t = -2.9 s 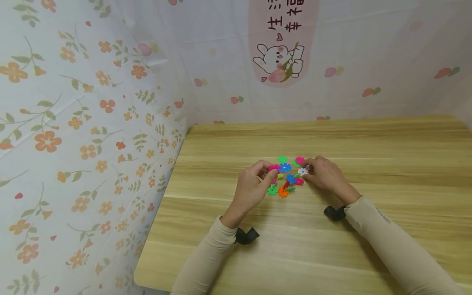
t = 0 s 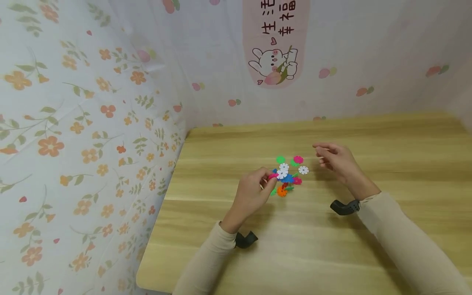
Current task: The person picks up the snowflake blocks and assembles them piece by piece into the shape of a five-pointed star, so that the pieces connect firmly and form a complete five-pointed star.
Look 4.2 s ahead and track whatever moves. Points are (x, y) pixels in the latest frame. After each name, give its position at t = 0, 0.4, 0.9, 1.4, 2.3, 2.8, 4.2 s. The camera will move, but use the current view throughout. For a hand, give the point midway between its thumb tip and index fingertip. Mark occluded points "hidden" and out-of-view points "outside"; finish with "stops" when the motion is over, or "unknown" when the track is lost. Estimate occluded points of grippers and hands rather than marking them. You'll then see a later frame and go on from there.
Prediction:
snowflake block assembly with pink and blue end: (279, 175) (277, 173) (278, 172) (278, 174) (282, 176) (281, 175) (269, 179)
white snowflake block: (282, 173) (281, 169) (283, 169) (283, 171) (287, 175) (285, 173) (267, 179)
white snowflake block: (303, 170) (302, 169) (303, 169) (303, 170) (297, 168) (297, 169) (276, 176)
right hand: (316, 149) (308, 167) (305, 170) (307, 167) (302, 165) (302, 167) (290, 169)

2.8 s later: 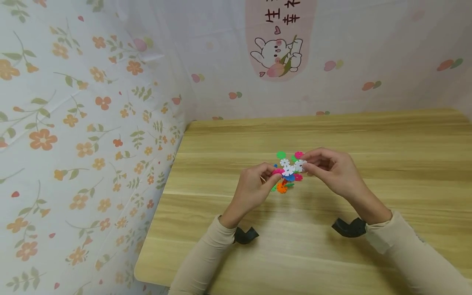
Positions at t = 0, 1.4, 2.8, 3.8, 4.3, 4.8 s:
snowflake block assembly with pink and blue end: (283, 172) (270, 176) (274, 177) (274, 179) (272, 177) (285, 191)
white snowflake block: (288, 170) (268, 176) (272, 176) (272, 179) (269, 178) (284, 199)
white snowflake block: (299, 166) (278, 173) (281, 175) (280, 176) (277, 175) (288, 190)
blue, green and pink block cluster: (295, 177) (293, 175) (293, 161) (288, 163) (289, 166) (285, 176)
right hand: (305, 164) (292, 166) (294, 158) (287, 164) (291, 161) (289, 171)

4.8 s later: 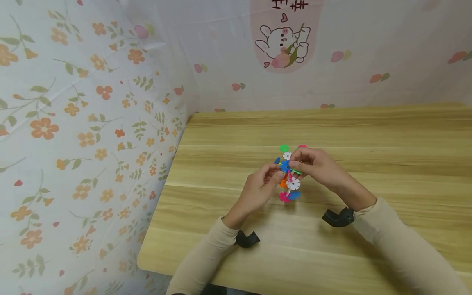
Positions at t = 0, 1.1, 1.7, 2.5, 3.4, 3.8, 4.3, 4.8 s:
snowflake block assembly with pink and blue end: (289, 184) (283, 186) (286, 187) (288, 189) (276, 191) (275, 192) (275, 192) (279, 191)
white snowflake block: (288, 193) (286, 194) (289, 194) (291, 197) (278, 201) (278, 203) (278, 202) (283, 200)
white snowflake block: (294, 184) (284, 183) (286, 182) (289, 186) (276, 191) (277, 193) (277, 192) (280, 191)
blue, green and pink block cluster: (289, 170) (273, 175) (275, 175) (278, 178) (265, 180) stops
pink snowflake block: (302, 147) (302, 147) (297, 160) (292, 170) (280, 176) (280, 178) stops
pink, yellow and blue block cluster: hidden (275, 164) (275, 164) (275, 164) (275, 164) (275, 164) (274, 166) (285, 159)
left hand: (287, 172) (270, 170) (273, 170) (277, 174) (278, 178) (278, 180) (280, 180) (283, 179)
right hand: (293, 165) (305, 148) (299, 161) (293, 169) (284, 164) (281, 153) (277, 166) (288, 159)

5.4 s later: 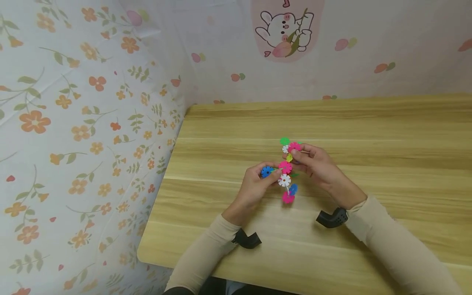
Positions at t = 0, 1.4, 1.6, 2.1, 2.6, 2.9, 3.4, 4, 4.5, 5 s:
snowflake block assembly with pink and blue end: (283, 181) (287, 186) (287, 192) (287, 190) (288, 189) (288, 186) (290, 184) (289, 181) (291, 182) (293, 183)
white snowflake block: (287, 190) (300, 201) (300, 206) (301, 200) (303, 196) (303, 192) (306, 190) (306, 186) (307, 189) (311, 191)
white snowflake block: (284, 180) (292, 193) (292, 199) (291, 195) (292, 192) (292, 189) (295, 187) (294, 183) (297, 186) (299, 187)
blue, green and pink block cluster: (270, 172) (277, 193) (276, 201) (277, 202) (279, 200) (279, 198) (282, 196) (282, 194) (285, 195) (285, 197)
pink snowflake block: (285, 168) (286, 179) (283, 187) (280, 186) (280, 184) (279, 181) (281, 180) (281, 178) (283, 178) (284, 179)
pink, yellow and blue block cluster: (294, 151) (283, 162) (278, 168) (273, 170) (272, 169) (270, 168) (272, 167) (270, 165) (273, 166) (275, 168)
green snowflake block: (298, 146) (298, 146) (298, 146) (298, 146) (299, 146) (301, 150) (292, 163) (288, 165) stops
left hand: (284, 169) (281, 170) (279, 167) (274, 170) (272, 169) (270, 168) (272, 166) (270, 165) (273, 166) (277, 168)
right hand: (293, 152) (285, 163) (280, 169) (297, 139) (301, 146) (304, 150) (297, 160) (294, 162) stops

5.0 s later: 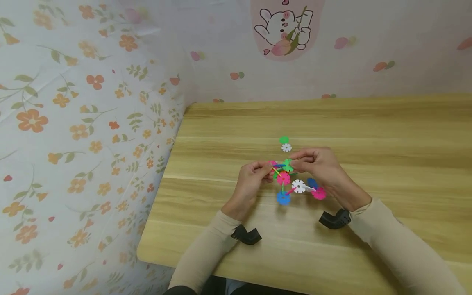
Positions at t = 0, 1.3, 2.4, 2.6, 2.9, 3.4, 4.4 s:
snowflake block assembly with pink and blue end: (293, 182) (270, 185) (275, 181) (276, 177) (279, 180) (279, 191) (277, 186)
white snowflake block: (310, 189) (285, 194) hidden hidden hidden hidden hidden
white snowflake block: (299, 186) (275, 190) (282, 184) (284, 178) (287, 186) (286, 195) (287, 188)
blue, green and pink block cluster: (285, 196) (262, 198) (270, 195) (274, 190) (277, 196) (279, 210) (282, 204)
pink snowflake block: (284, 178) (263, 182) (270, 181) (272, 177) (275, 182) (272, 196) (272, 192)
pink, yellow and blue block cluster: (274, 166) (253, 168) (258, 168) (258, 167) (260, 171) (264, 193) (257, 191)
green snowflake block: (288, 166) (270, 169) (275, 168) (275, 165) (277, 169) (271, 185) (266, 180)
green and white block cluster: hidden (281, 167) (286, 157) (286, 155) (287, 157) (275, 168) (266, 163)
white snowflake block: (286, 147) (286, 147) (286, 147) (286, 147) (286, 147) (287, 151) (288, 158)
left hand: (276, 167) (266, 169) (272, 169) (273, 167) (275, 171) (279, 170) (269, 166)
right hand: (293, 160) (279, 172) (287, 154) (289, 153) (286, 158) (280, 157) (293, 155)

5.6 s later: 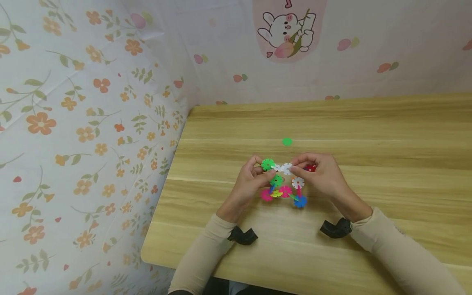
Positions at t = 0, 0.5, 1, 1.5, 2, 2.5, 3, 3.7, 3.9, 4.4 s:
snowflake block assembly with pink and blue end: (282, 185) (283, 185) (276, 180) (271, 183) (274, 182) (281, 184) stops
white snowflake block: (298, 183) (298, 183) (288, 179) (280, 183) (284, 179) (292, 181) (297, 180) (294, 181) (292, 180) (286, 179)
blue, green and pink block cluster: (299, 199) (300, 200) (292, 196) (283, 199) (290, 195) (298, 195) (304, 195) (303, 194) (305, 193) (301, 187)
pink snowflake block: (285, 191) (287, 191) (278, 188) (270, 191) (276, 190) (283, 192) (289, 193) (290, 194) (291, 192) (286, 194)
pink, yellow and blue block cluster: (270, 194) (270, 194) (263, 193) (255, 194) (263, 198) (269, 199) (275, 200) (278, 204) (282, 202) (279, 210)
green snowflake block: (277, 180) (278, 180) (269, 181) (262, 182) (267, 184) (273, 186) (278, 188) (279, 192) hidden hidden
green and white block cluster: (270, 166) (270, 165) (261, 164) (254, 165) (255, 170) (261, 173) (267, 174) (267, 178) (268, 183) (271, 193)
white snowflake block: (287, 168) (285, 167) (278, 167) (270, 169) (272, 171) (278, 173) (285, 173) (282, 175) hidden hidden
orange, red and green block cluster: (297, 181) (297, 181) (297, 181) (297, 181) (306, 179) (305, 158) (299, 158) (292, 161) (285, 167) (272, 163)
left hand: (274, 169) (274, 169) (275, 167) (267, 170) (269, 174) (276, 176) (281, 176) (283, 178) (287, 175) (278, 170)
right hand: (293, 168) (292, 168) (288, 160) (298, 173) (308, 183) (302, 162) (296, 163) (287, 167) (284, 171) (291, 134)

